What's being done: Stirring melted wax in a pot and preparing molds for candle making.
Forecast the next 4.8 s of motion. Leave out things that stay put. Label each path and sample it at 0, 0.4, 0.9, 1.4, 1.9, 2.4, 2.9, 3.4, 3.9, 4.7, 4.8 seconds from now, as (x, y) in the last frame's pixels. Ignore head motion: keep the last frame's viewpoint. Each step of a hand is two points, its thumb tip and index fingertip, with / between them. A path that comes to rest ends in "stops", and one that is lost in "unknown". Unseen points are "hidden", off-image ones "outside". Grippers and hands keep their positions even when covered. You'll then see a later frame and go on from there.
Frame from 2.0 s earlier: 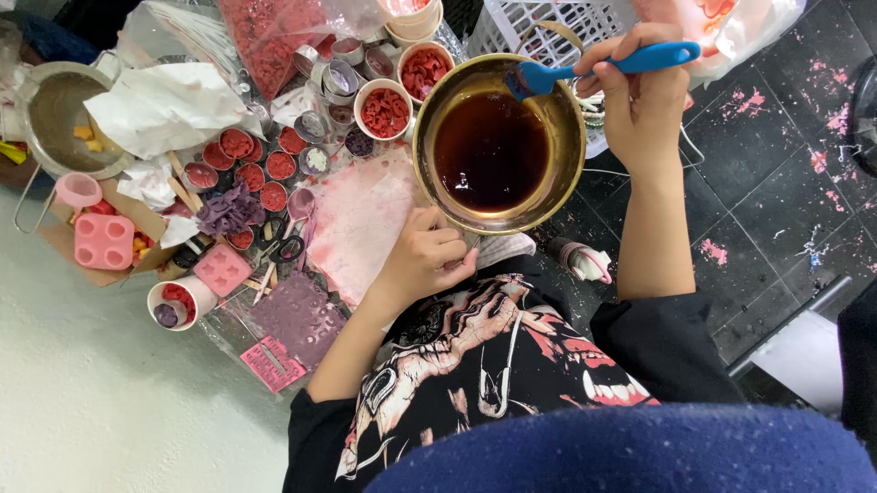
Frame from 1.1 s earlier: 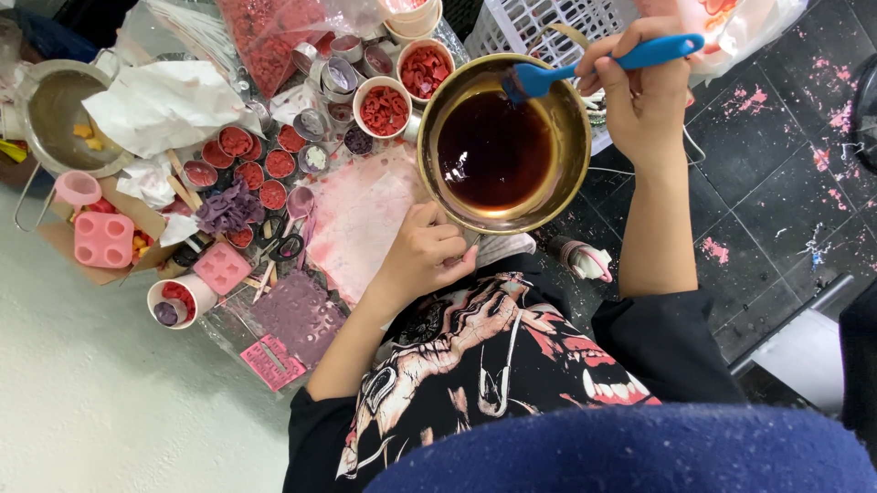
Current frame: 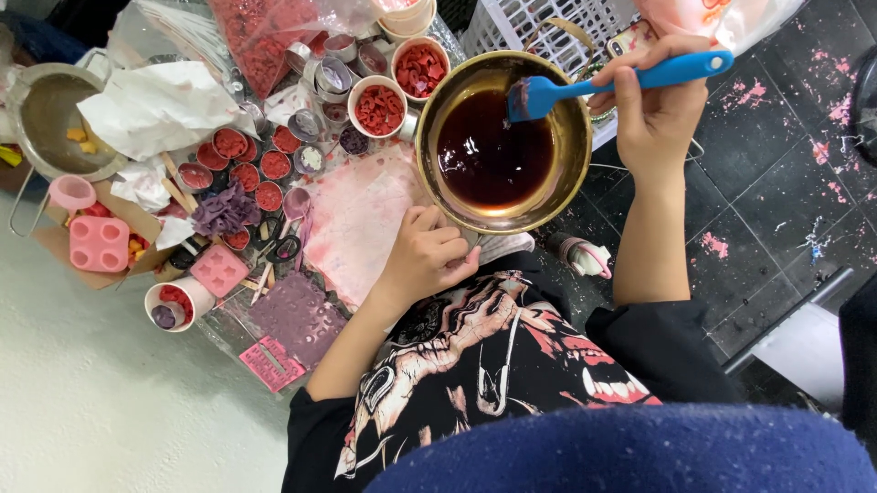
blue silicone spatula: (614, 82) (587, 88) (577, 69) (575, 72) (509, 110) (574, 135) (570, 157) (585, 173) (553, 141) (570, 162) (596, 141)
brass pot with two handles: (503, 142) (501, 142) (499, 144) (499, 143) (500, 145) (506, 144) (504, 137) (502, 138) (486, 131) stops
left hand: (476, 251)/(450, 261) (477, 252)/(453, 263) (478, 253)/(451, 263) (477, 251)/(453, 262) (478, 255)/(456, 262) (478, 251)/(455, 260) (481, 249)/(457, 258) (484, 248)/(459, 257) (496, 258)/(467, 259) (452, 230)/(452, 217) (427, 193)/(418, 163)
right hand: (622, 67)/(647, 65) (573, 87)/(612, 74) (572, 58)/(599, 56) (571, 59)/(592, 58) (507, 108)/(517, 97) (590, 132)/(584, 128) (589, 144)/(573, 157) (600, 151)/(587, 173) (553, 138)/(558, 147) (584, 141)/(571, 159) (622, 108)/(602, 140)

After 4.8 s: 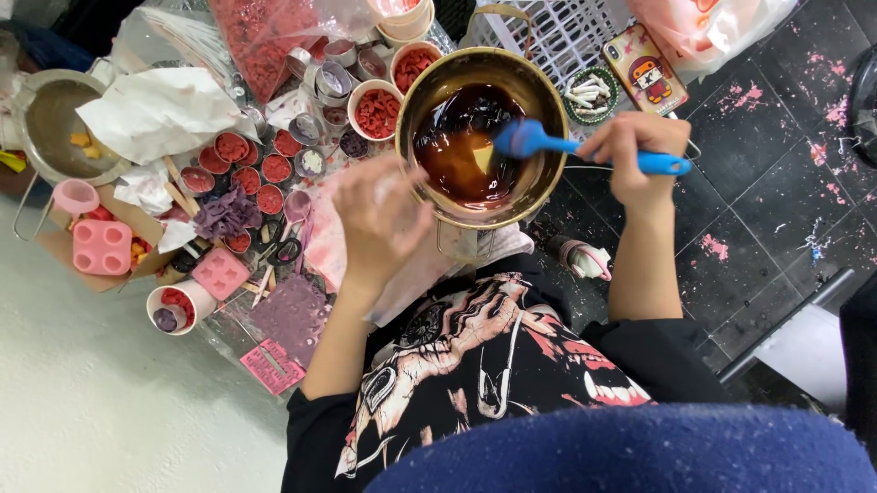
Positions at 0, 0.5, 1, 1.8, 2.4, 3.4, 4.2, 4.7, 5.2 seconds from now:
blue silicone spatula: (591, 151) (545, 158) (606, 159) (565, 154) (512, 151) (517, 151) (511, 151) stops
left hand: (428, 204)/(419, 174) (449, 220)/(404, 178) (427, 185)/(376, 134) (375, 104)/(378, 101) (377, 109)/(379, 106) (379, 110)/(381, 109) stops
right hand: (615, 119)/(597, 150) (558, 168)/(560, 171) (642, 131)/(627, 151) (595, 115)/(582, 151) (549, 117)/(532, 144) (554, 116)/(536, 146) (550, 118)/(533, 146) (531, 117)/(523, 144) (538, 112)/(523, 143)

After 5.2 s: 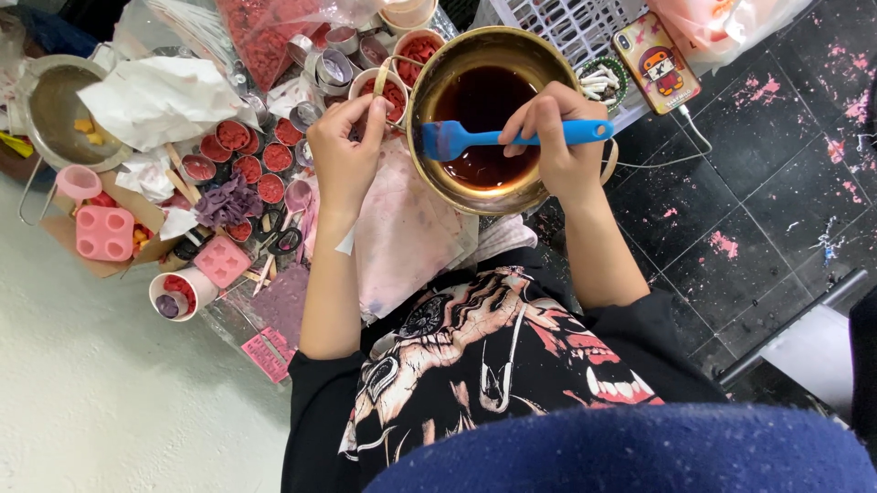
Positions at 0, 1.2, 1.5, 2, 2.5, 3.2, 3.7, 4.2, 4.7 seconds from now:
blue silicone spatula: (515, 137) (554, 128) (515, 134) (520, 130) (516, 132) (534, 123) (495, 101) (466, 136) (491, 140)
right hand: (546, 97)/(531, 131) (588, 85)/(563, 124) (534, 102)/(526, 131) (554, 88)/(536, 124) (542, 101)/(530, 127) (580, 90)/(554, 113) (493, 79)/(482, 103) (441, 179)/(458, 158) (507, 165)/(491, 162)

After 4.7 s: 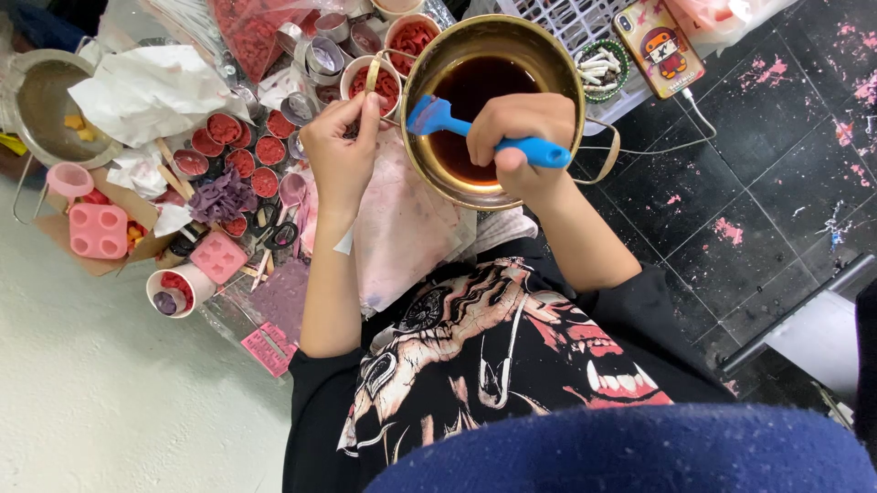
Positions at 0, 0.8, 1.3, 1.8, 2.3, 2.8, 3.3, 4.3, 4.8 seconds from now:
blue silicone spatula: (486, 134) (491, 135) (503, 133) (508, 128) (537, 119) (503, 136) (523, 126) (578, 136) (521, 92)
brass pot with two handles: (493, 112) (494, 114) (493, 114) (493, 113) (492, 113) (493, 113) (493, 114) (496, 111) (496, 94)
left hand: (373, 96)/(381, 96) (375, 98)/(382, 96) (375, 97)/(380, 95) (373, 97)/(377, 94) (376, 99)/(382, 97) (375, 99)/(379, 97) (375, 101)/(381, 99) (381, 123)/(366, 92) (385, 135)/(358, 88)
right hand: (502, 160)/(488, 156) (518, 144)/(495, 157) (550, 119)/(511, 154) (564, 101)/(518, 148) (562, 82)/(542, 135) (530, 106)/(507, 152) (554, 90)/(529, 137) (614, 104)/(577, 145) (579, 67)/(534, 103)

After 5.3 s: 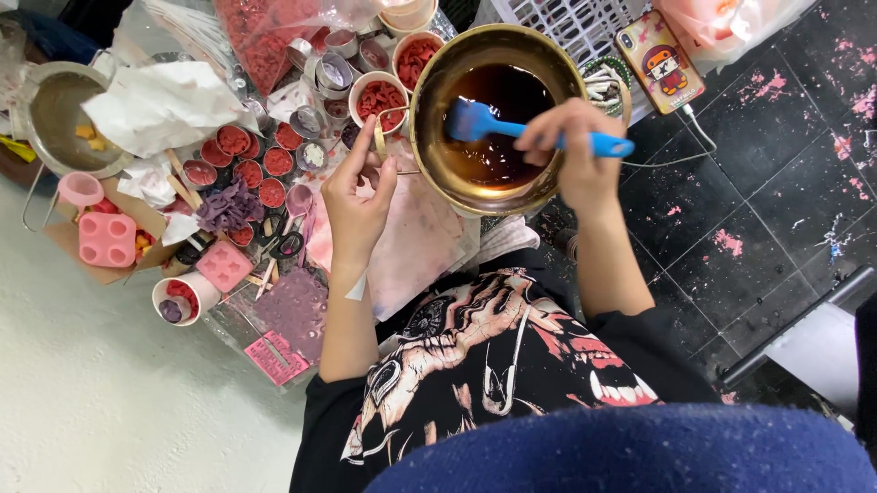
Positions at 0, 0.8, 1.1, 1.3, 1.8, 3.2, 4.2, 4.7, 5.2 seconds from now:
blue silicone spatula: (537, 134) (549, 121) (518, 122) (528, 108) (491, 60) (461, 108) (494, 102) stops
left hand: (393, 163)/(369, 117) (392, 165)/(368, 118) (394, 164)/(370, 117) (394, 164)/(370, 117) (393, 155)/(372, 110) (401, 158)/(381, 114) (401, 159)/(383, 117) (401, 158)/(383, 115) (398, 155)/(365, 97)
right hand: (577, 110)/(549, 141) (594, 91)/(562, 124) (570, 100)/(534, 126) (591, 86)/(551, 105) (491, 36)/(485, 49) (454, 131)/(457, 120) (508, 121)/(493, 106) (508, 118)/(491, 105) (513, 124)/(494, 108)

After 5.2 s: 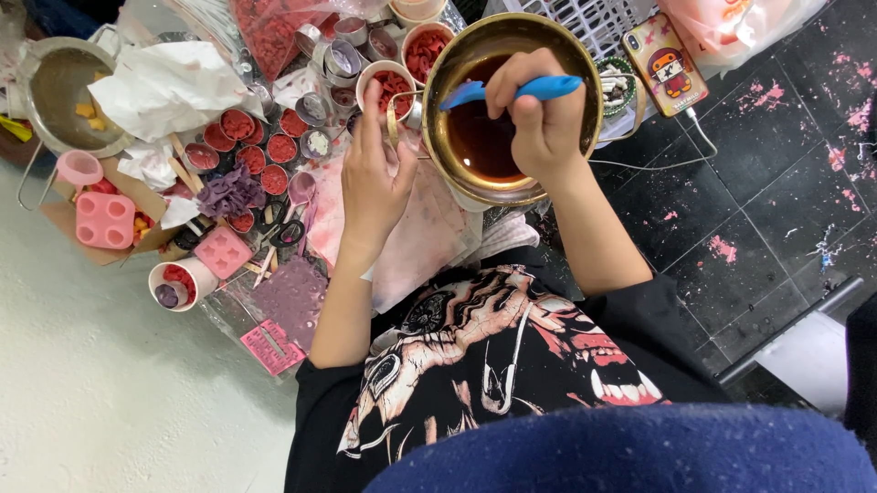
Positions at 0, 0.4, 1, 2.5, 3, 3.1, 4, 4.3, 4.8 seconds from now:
blue silicone spatula: (510, 90) (568, 103) (557, 163) (614, 57) (623, 49) (622, 48) (605, 47) (612, 56) (586, 74)
brass pot with two handles: (511, 108) (515, 115) (504, 111) (496, 123) stops
left hand: (404, 143)/(372, 83) (412, 150)/(422, 103) (428, 197)/(419, 193) (439, 197)/(402, 205) (439, 196)/(399, 201) (439, 197)/(399, 200) stops
right hand: (525, 107)/(504, 94) (598, 109)/(573, 101) (569, 168)/(566, 187) (623, 61)/(644, 47) (631, 47)/(647, 39) (630, 52)/(645, 42) (607, 37)/(611, 41) (628, 38)/(626, 38) (585, 88)/(592, 74)

